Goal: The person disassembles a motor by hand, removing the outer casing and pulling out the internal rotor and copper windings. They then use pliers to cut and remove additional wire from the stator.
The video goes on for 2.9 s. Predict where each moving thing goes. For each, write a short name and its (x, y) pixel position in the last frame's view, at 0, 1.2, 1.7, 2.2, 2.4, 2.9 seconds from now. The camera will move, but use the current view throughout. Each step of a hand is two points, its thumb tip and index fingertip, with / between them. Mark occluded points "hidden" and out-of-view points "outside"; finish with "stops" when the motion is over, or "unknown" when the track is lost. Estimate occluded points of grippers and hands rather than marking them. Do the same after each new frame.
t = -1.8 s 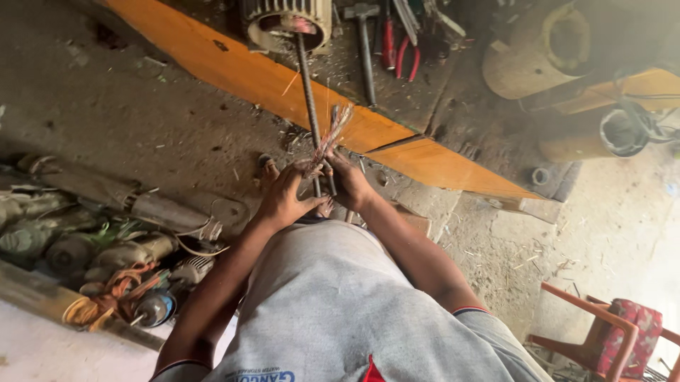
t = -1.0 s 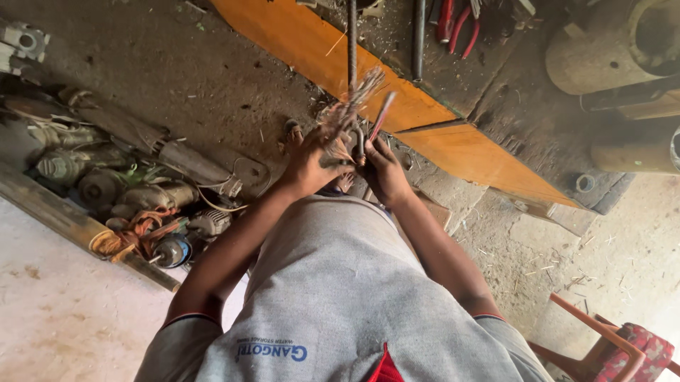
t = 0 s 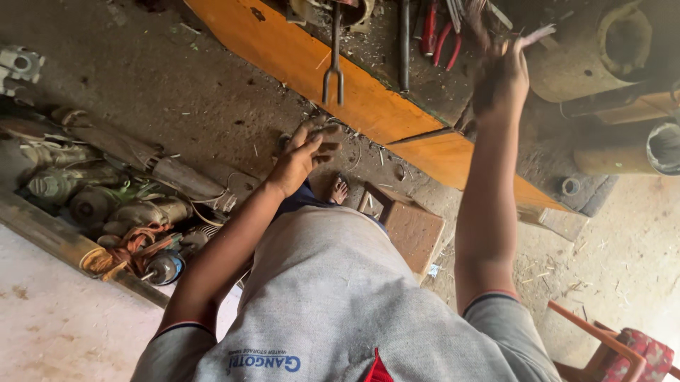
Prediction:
ribbed metal motor housing with stator: (338, 8) outside outside outside outside outside
bundle of copper winding wire: (494, 37) outside stops
red-handled pliers: (452, 34) (452, 34) (452, 34) (452, 34) (452, 34) (461, 53)
left hand: (317, 136)/(323, 118) (256, 94)/(262, 89) (247, 65)/(254, 63) (307, 21)/outside (342, 15)/outside (363, 7)/outside
right hand: (519, 44)/(506, 34) (320, 7)/(329, 13) (322, 19)/(328, 22) (355, 40)/(356, 48) (427, 62)/(440, 60) (448, 78)/(455, 79)

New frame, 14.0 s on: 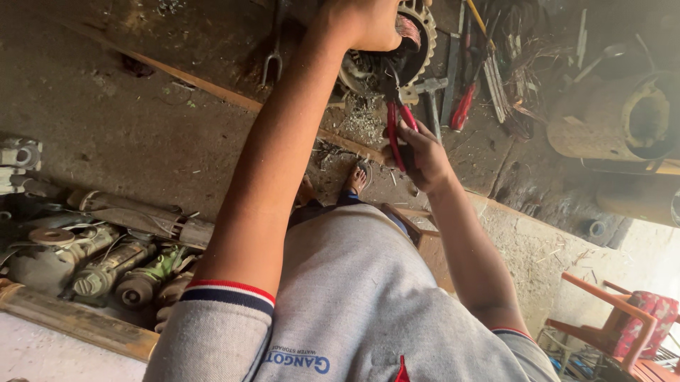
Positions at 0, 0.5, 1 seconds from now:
right hand: (403, 130)/(388, 119) (396, 124)/(388, 119) (384, 130)/(397, 125)

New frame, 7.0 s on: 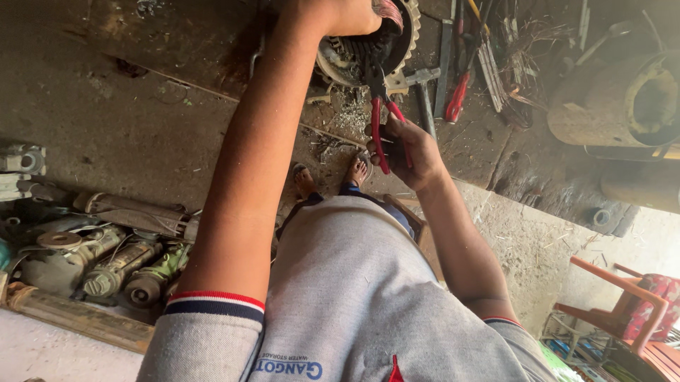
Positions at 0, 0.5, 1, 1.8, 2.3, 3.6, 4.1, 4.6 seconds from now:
ribbed metal motor housing with stator: hidden hidden (366, 37) (373, 56) (378, 83) (351, 63) outside (338, 2)
red-handled pliers: (382, 111) (392, 117) (429, 137) (477, 118) (481, 150) stops
right hand: (396, 117)/(382, 116) (396, 136)/(384, 124) (423, 161)/(429, 154) (468, 145)/(484, 137) (427, 141)/(459, 107) (376, 102)/(407, 31) (335, 124)/(375, 75) (327, 97)/(349, 59)

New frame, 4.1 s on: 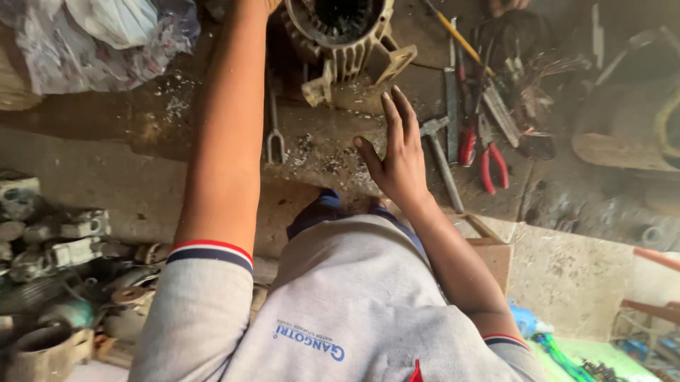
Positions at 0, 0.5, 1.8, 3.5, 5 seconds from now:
ribbed metal motor housing with stator: (340, 32) (345, 41) (347, 79) hidden (340, 57)
red-handled screwdriver: (470, 129) (470, 129) (472, 128) (429, 119) hidden
left hand: (329, 16)/outside (286, 14)/outside (375, 119)/(341, 105) unknown
right hand: (356, 141)/(386, 92) (346, 121)/(361, 84) (466, 149)/(473, 134) (456, 154)/(456, 120) unknown

